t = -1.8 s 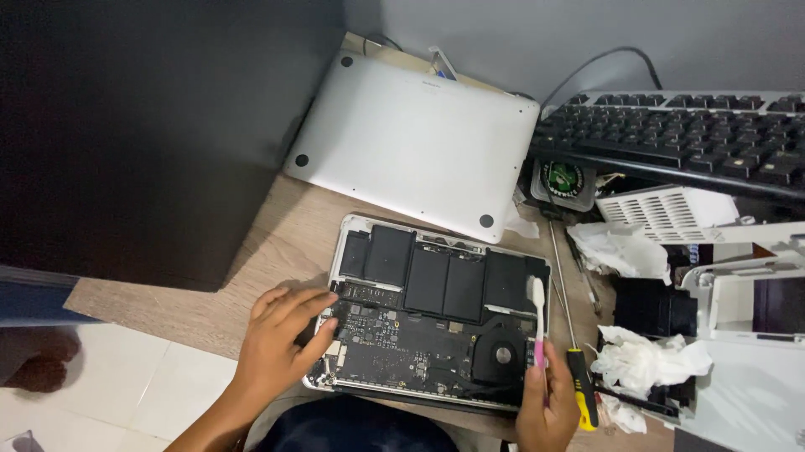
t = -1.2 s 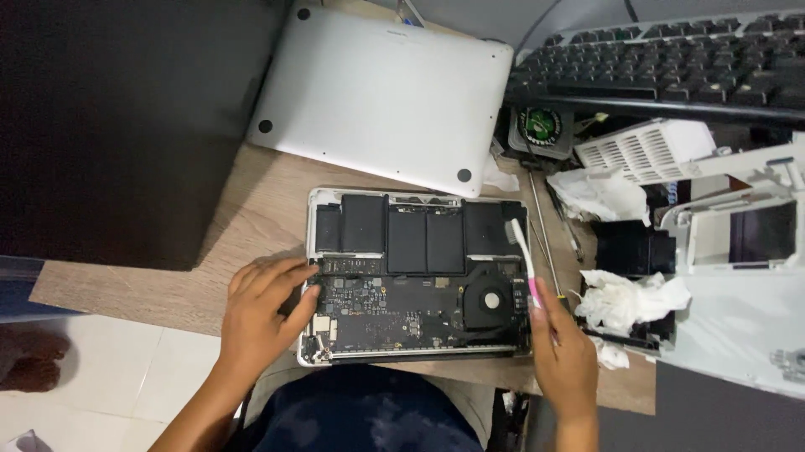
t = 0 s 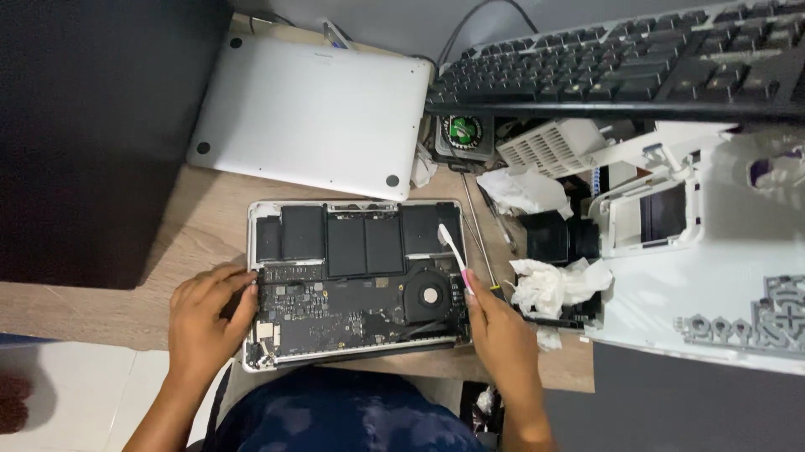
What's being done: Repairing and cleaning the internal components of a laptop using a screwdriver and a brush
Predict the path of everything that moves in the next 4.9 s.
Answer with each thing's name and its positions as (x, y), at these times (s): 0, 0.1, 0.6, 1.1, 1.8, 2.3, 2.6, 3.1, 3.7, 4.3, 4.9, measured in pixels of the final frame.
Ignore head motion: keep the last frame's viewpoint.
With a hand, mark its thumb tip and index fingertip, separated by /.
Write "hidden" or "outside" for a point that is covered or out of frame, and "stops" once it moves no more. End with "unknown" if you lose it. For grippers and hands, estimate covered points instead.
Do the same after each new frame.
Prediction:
pink and white toothbrush: (463, 270) (460, 259) (459, 239) (465, 249) (466, 244) (463, 235) (423, 238) stops
left hand: (253, 290)/(253, 278) (253, 290)/(253, 278) (270, 244)/(270, 223) (331, 229)/(340, 200) (325, 225)/(334, 205) (324, 223)/(332, 204) (327, 224)/(334, 204) (306, 212)/(248, 205) (302, 208)/(245, 198) (300, 208)/(246, 194) (230, 225)/(198, 225)
right hand: (471, 300)/(468, 271) (468, 291)/(463, 261) (469, 266)/(464, 240) (474, 278)/(468, 251) (472, 271)/(471, 246) (473, 259)/(469, 236) (432, 264)/(427, 239) stops

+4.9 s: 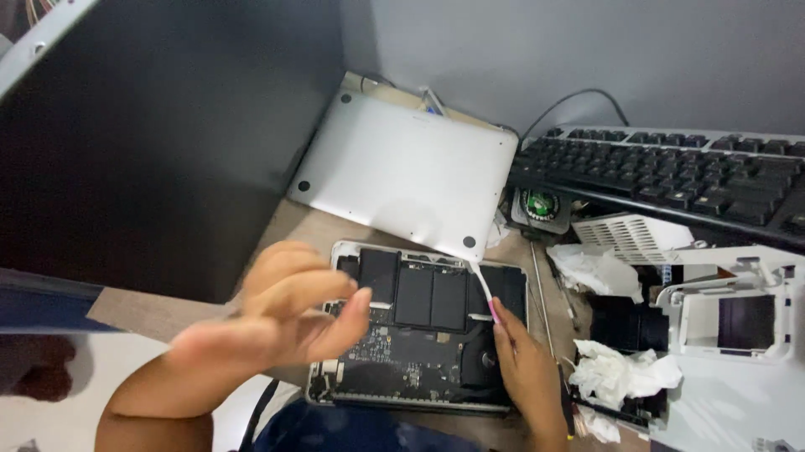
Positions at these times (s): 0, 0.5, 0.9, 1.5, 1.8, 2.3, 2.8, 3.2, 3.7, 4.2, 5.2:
pink and white toothbrush: (491, 301) (489, 303) (491, 304) (489, 303) (489, 306) (492, 307) (489, 305) (491, 304) (519, 334) (531, 337) (530, 339)
left hand: (362, 287)/(342, 286) (414, 336)/(400, 349) (354, 423)/(348, 406) (282, 396)/(274, 364) outside/(256, 426) (287, 399)/(210, 407) (279, 394)/(281, 363) (284, 396)/(292, 353) (406, 347)/(421, 289) (410, 338)/(398, 321) (390, 335)/(376, 330)
right hand: (497, 328)/(492, 301) (497, 329)/(492, 302) (497, 331)/(494, 303) (496, 329)/(491, 302) (496, 334)/(492, 305) (498, 333)/(493, 305) (496, 334)/(492, 304) (497, 332)/(492, 304) (524, 361)/(524, 326) (541, 368)/(535, 338) (540, 370)/(534, 340)

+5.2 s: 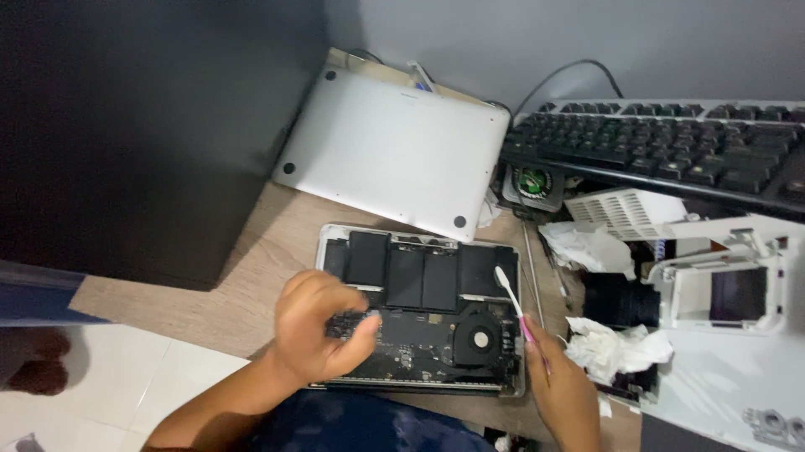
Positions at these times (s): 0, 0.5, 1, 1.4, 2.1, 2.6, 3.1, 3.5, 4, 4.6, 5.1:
pink and white toothbrush: (521, 318) (535, 325) (533, 381) (532, 356) (526, 362) (517, 357) (510, 347) (520, 350) (504, 341) (405, 323) (414, 289)
left hand: (374, 317)/(360, 312) (432, 394)/(453, 314) (425, 397)/(452, 319) (423, 398)/(451, 319) (426, 400)/(452, 316) (426, 400)/(452, 317) (425, 399)/(451, 317) (427, 402)/(443, 317) (325, 317)/(318, 274) (317, 309)/(314, 271) (316, 309)/(314, 271)
right hand: (530, 349)/(525, 319) (539, 358)/(539, 326) (531, 425)/(540, 387) (532, 399)/(538, 362) (524, 399)/(529, 365) (523, 396)/(519, 356) (515, 385)/(513, 348) (525, 382)/(524, 348) (510, 377)/(508, 341) (418, 362)/(409, 323) (422, 325)/(417, 291)

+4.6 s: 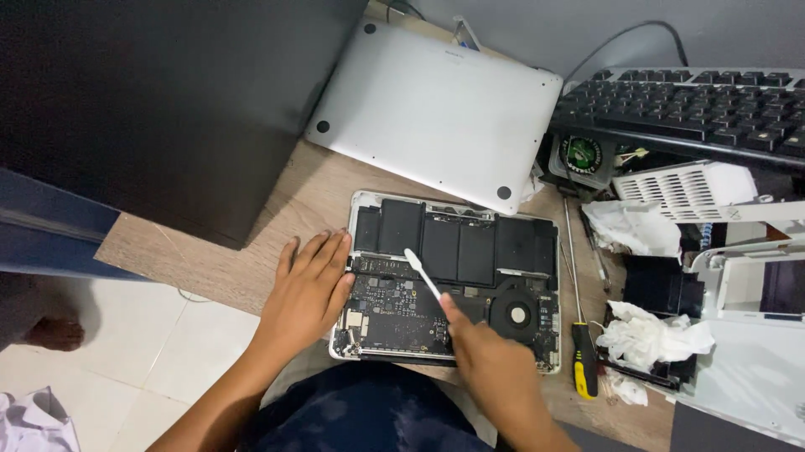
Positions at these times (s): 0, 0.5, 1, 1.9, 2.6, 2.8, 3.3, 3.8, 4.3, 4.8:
pink and white toothbrush: (440, 299) (450, 265) (392, 267) (383, 250) (466, 294) (466, 294) (466, 298) (471, 292) (513, 325) (441, 304)
left hand: (351, 278)/(349, 238) (350, 278)/(348, 238) (342, 273)/(343, 242) (344, 272)/(343, 239) (344, 273)/(345, 239) (345, 271)/(346, 239) (345, 272)/(346, 238) (345, 273)/(345, 238) (345, 272)/(346, 240) (347, 279)/(307, 223)
right hand: (453, 339)/(445, 299) (457, 302)/(452, 266) (413, 303)/(398, 265) (413, 298)/(390, 251) (484, 328)/(473, 293) (483, 330)/(473, 294) (483, 331)/(472, 295) (484, 325)/(476, 292) (516, 352)/(525, 326) (458, 333)/(448, 302)

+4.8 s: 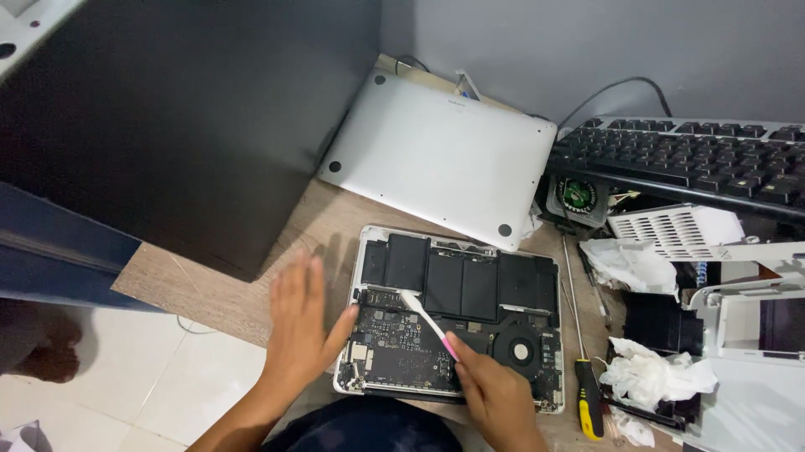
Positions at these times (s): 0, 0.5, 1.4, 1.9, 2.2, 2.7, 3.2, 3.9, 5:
pink and white toothbrush: (444, 339) (437, 337) (529, 318) (513, 325) (499, 326) (393, 291) (400, 330) (468, 360) (389, 336)
left hand: (353, 313)/(316, 258) (351, 320)/(309, 272) (356, 317)/(342, 276) (357, 316)/(348, 279) stops
right hand: (460, 369)/(451, 337) (455, 368)/(446, 333) (542, 354)/(537, 319) (525, 355)/(520, 321) (510, 358)/(506, 326) (415, 330)/(397, 293) (432, 371)/(406, 332) (485, 403)/(471, 360) (406, 373)/(394, 337)

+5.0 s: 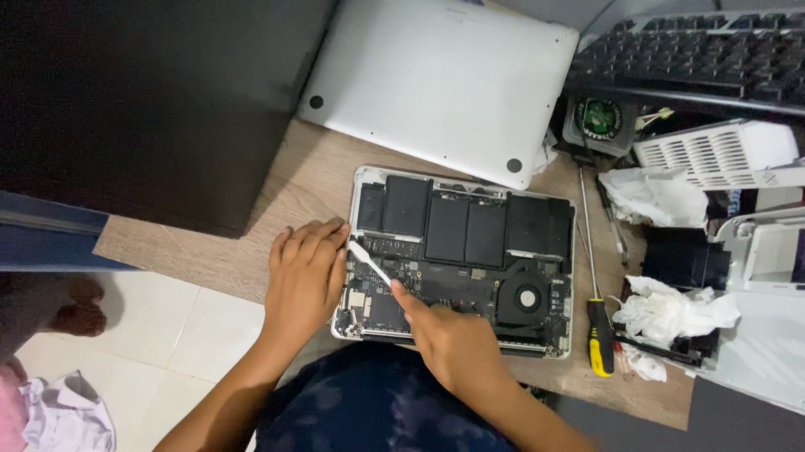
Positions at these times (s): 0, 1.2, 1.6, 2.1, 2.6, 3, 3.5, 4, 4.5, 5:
pink and white toothbrush: (391, 285) (595, 299) (530, 268) (553, 291) (531, 283) (509, 263) (489, 249) (507, 259) (441, 237) (439, 278)
left hand: (343, 255)/(349, 230) (339, 250)/(347, 227) (342, 261)/(350, 228) (347, 266)/(350, 235) (519, 356)/(517, 293) (480, 363)/(487, 295) (480, 362)/(484, 293) (409, 263)/(425, 234) (351, 225)/(352, 191) (352, 224)/(352, 190)
right hand: (411, 321)/(397, 286) (601, 327)/(603, 294) (529, 306)/(530, 274) (561, 331)/(554, 292) (536, 321)/(533, 284) (516, 303)/(513, 265) (502, 298)/(495, 251) (522, 297)/(507, 257) (465, 271)/(450, 231) (466, 303)/(443, 265)

